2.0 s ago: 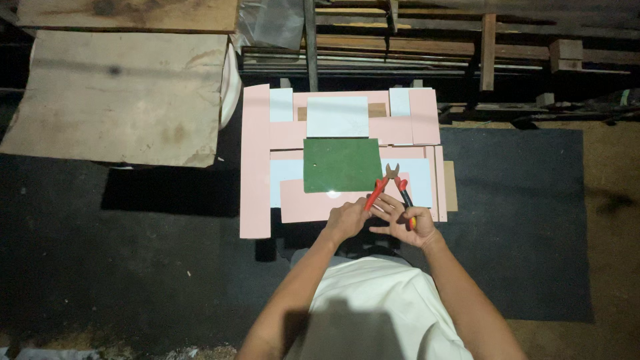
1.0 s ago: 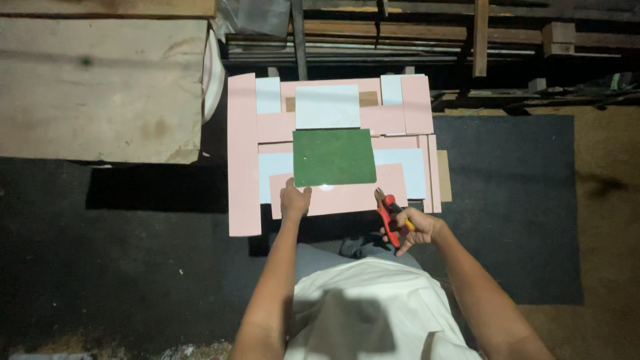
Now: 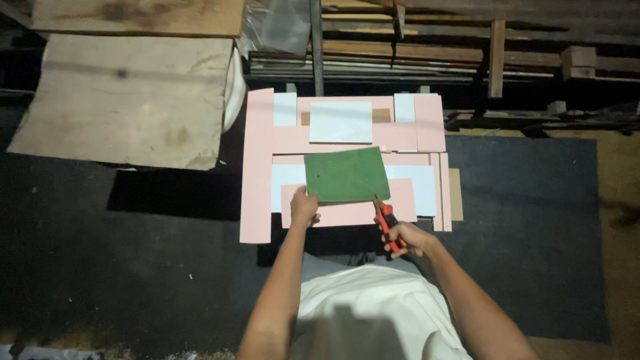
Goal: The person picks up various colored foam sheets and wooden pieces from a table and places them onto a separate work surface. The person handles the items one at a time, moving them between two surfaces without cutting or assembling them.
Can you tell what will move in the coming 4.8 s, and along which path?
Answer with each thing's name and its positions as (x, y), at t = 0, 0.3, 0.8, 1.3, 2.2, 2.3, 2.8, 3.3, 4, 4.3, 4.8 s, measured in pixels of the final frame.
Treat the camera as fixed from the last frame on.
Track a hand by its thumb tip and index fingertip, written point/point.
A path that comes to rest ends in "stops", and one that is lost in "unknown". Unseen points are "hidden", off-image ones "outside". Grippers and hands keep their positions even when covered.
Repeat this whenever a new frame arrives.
red and black pliers: (386, 219) (394, 223) (329, 222) (259, 218) (168, 99) (162, 82) (160, 137) (227, 177) (324, 228) (354, 237) (387, 236)
green sheet: (346, 175) (351, 185) (285, 171) (211, 163) (125, 45) (118, 28) (117, 20) stops
left hand: (316, 193)/(308, 186) (315, 196)/(311, 180) (252, 192)/(247, 176) (179, 183)/(174, 169) (104, 72)/(101, 61) (103, 57)/(94, 43) (126, 92)/(124, 81) (181, 154)/(183, 142) (241, 196)/(237, 182) (270, 208)/(271, 207) (289, 217)/(287, 222)
right hand: (390, 238)/(384, 238) (400, 251)/(393, 236) (328, 253)/(325, 235) (248, 242)/(253, 221) (160, 120)/(172, 108) (152, 104)/(166, 95) (153, 152)/(157, 149) (210, 198)/(225, 176) (318, 249)/(314, 240) (352, 256)/(351, 253) (385, 259)/(383, 253)

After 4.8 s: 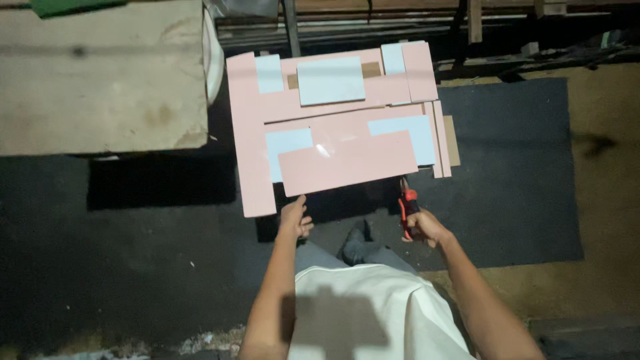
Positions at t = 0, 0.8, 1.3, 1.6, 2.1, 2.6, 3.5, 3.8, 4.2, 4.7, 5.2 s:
red and black pliers: (408, 202) (406, 209) (411, 206) (387, 199) (292, 198) (259, 175) (154, 133) (136, 117) (116, 103) (125, 104) (117, 115)
wide pink rectangular sheet: (347, 163) (344, 174) (346, 167) (314, 161) (210, 151) (169, 130) (88, 86) (77, 78) (62, 69) (76, 68) (70, 68)
left hand: (304, 196)/(301, 202) (300, 195)/(300, 200) (300, 203)/(293, 204) (265, 200)/(258, 201) (149, 192)/(145, 189) (110, 178)/(112, 182) (52, 108)/(52, 113) (53, 102)/(52, 108) (50, 100)/(50, 108) (40, 94)/(49, 100) (38, 97)/(42, 97)
right hand: (409, 225)/(405, 219) (407, 231)/(403, 217) (411, 231)/(411, 206) (384, 225)/(391, 194) (285, 229)/(289, 199) (250, 204)/(254, 180) (147, 156)/(158, 141) (126, 138)/(142, 123) (105, 118)/(126, 115) (122, 124)/(124, 124) (112, 133)/(115, 133)

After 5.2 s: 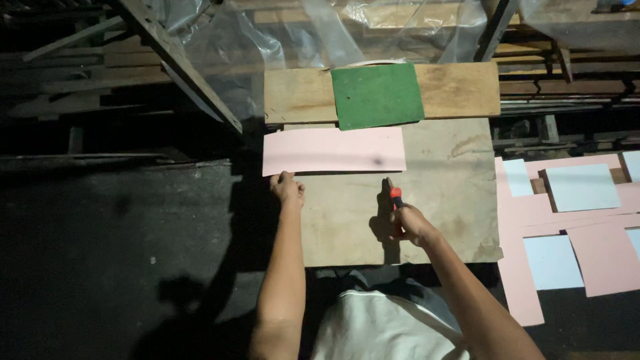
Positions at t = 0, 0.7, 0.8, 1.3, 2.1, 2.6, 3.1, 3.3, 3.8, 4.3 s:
red and black pliers: (396, 199) (449, 224) (473, 229) (591, 269) (631, 300) (634, 284) (638, 285) (639, 291) outside outside
wide pink rectangular sheet: (334, 150) (365, 152) stops
pink square sheet: (605, 258) (605, 258) (605, 258) (605, 258) (605, 258) (605, 258) (603, 244) (607, 248) (631, 253) (623, 260)
left hand: (287, 173)/(284, 172) (376, 205)/(371, 201) (398, 211)/(393, 208) (498, 243)/(488, 239) (564, 282)/(553, 279) (560, 275)/(540, 271) (555, 269)/(544, 270) (560, 269)/(550, 270) (596, 272)/(574, 261) (587, 300)/(573, 286)
right hand: (393, 217)/(392, 215) (456, 249)/(433, 233) (479, 253)/(455, 233) (598, 299)/(581, 280) outside/(622, 304) outside/(628, 292) outside/(632, 289) outside/(635, 297) outside outside/(635, 305)

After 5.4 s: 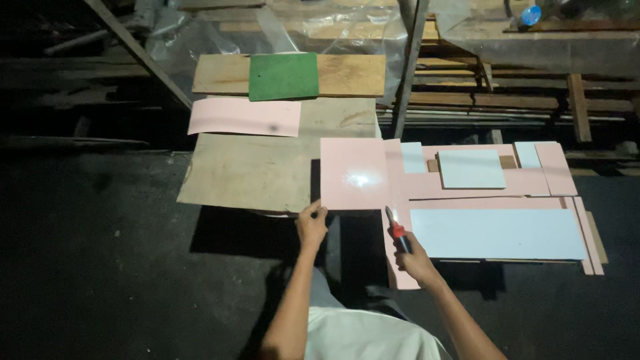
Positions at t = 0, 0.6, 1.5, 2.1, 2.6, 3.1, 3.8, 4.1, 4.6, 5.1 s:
red and black pliers: (398, 233) (370, 197) (362, 189) (360, 177) (365, 194) (379, 210) (466, 273) (458, 266) (448, 265) (422, 269)
pink square sheet: (354, 174) (335, 139) (326, 130) (325, 125) (330, 118) stops
long pink sheet: (398, 205) (398, 205) (398, 205) (398, 205) (398, 205) (398, 205) (398, 205) (398, 205) (398, 205) (388, 190)
left hand: (324, 206)/(320, 198) (311, 168)/(312, 161) (305, 165)/(304, 159) (311, 157)/(306, 152) (310, 162)/(310, 157) (327, 170)/(328, 171) (387, 244)/(385, 244) (381, 248)/(377, 247) (374, 249)/(357, 236) (374, 253)/(373, 240)
right hand: (399, 258)/(398, 238) (364, 218)/(371, 203) (355, 209)/(362, 198) (355, 193)/(360, 186) (360, 211)/(359, 207) (373, 231)/(372, 220) (467, 296)/(459, 287) (462, 289)/(456, 282) (451, 285)/(445, 278) (434, 292)/(418, 275)

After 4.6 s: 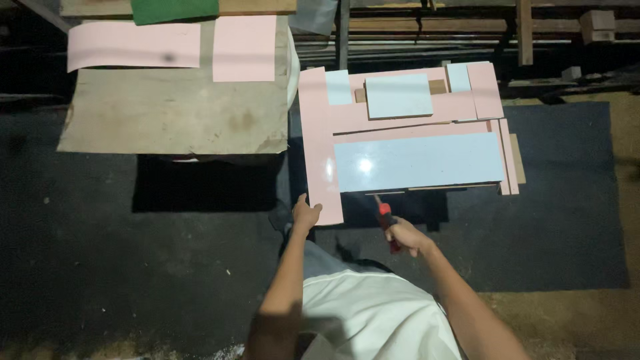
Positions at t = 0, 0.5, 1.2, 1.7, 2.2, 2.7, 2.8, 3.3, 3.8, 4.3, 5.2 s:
red and black pliers: (386, 216) (361, 222) (375, 228) (359, 224) (324, 192) (288, 179) (289, 176) (285, 165) (266, 154) (228, 133) (216, 141)
long pink sheet: (320, 146) (321, 140) (354, 141) (381, 114) (284, 138) (248, 142) (247, 138) (246, 132) (229, 118) (204, 99) (201, 112)
left hand: (319, 204)/(303, 192) (315, 208)/(314, 195) (321, 204)/(322, 190) (298, 183)/(303, 173) (200, 172)/(210, 165) (164, 163)/(176, 157) (161, 160)/(173, 155) (157, 153)/(172, 147) (123, 115)/(137, 117) (119, 106)/(120, 95) (122, 126)/(118, 115)
right hand: (387, 235)/(383, 229) (371, 244)/(358, 228) (379, 245)/(374, 223) (374, 247)/(354, 219) (335, 228)/(324, 185) (293, 218)/(288, 181) (295, 218)/(290, 178) (290, 197)/(285, 162) (263, 182)/(267, 155) (219, 158)/(226, 137) (205, 161)/(217, 149)

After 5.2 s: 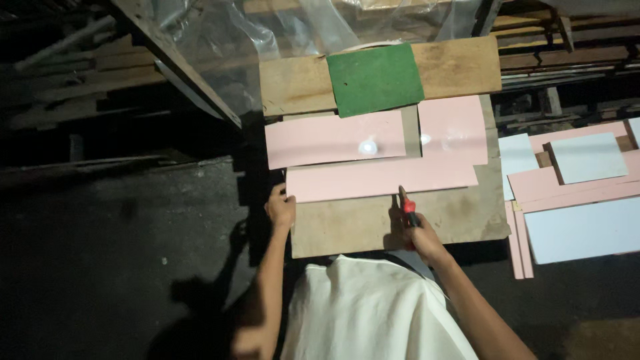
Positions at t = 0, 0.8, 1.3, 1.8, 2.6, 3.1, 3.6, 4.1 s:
red and black pliers: (409, 210) (424, 231) (495, 241) (611, 275) outside (584, 265) (554, 260) (565, 268)
narrow pink wooden strip: (519, 240) (519, 240) (519, 240) (519, 240) (519, 240) (519, 240) (532, 224) (573, 239)
left hand: (291, 197)/(284, 185) (305, 198)/(292, 186) (390, 210)/(380, 198) (507, 242)/(496, 232) (533, 234)/(513, 220) (491, 251)/(474, 246) (500, 251)/(487, 248) (511, 261)/(502, 255)
right hand: (406, 233)/(405, 216) (434, 254)/(419, 240) (507, 268)/(482, 249) (617, 304)/(603, 290) outside/(639, 285) (614, 282)/(585, 272) (581, 278)/(554, 267) (583, 288)/(557, 266)

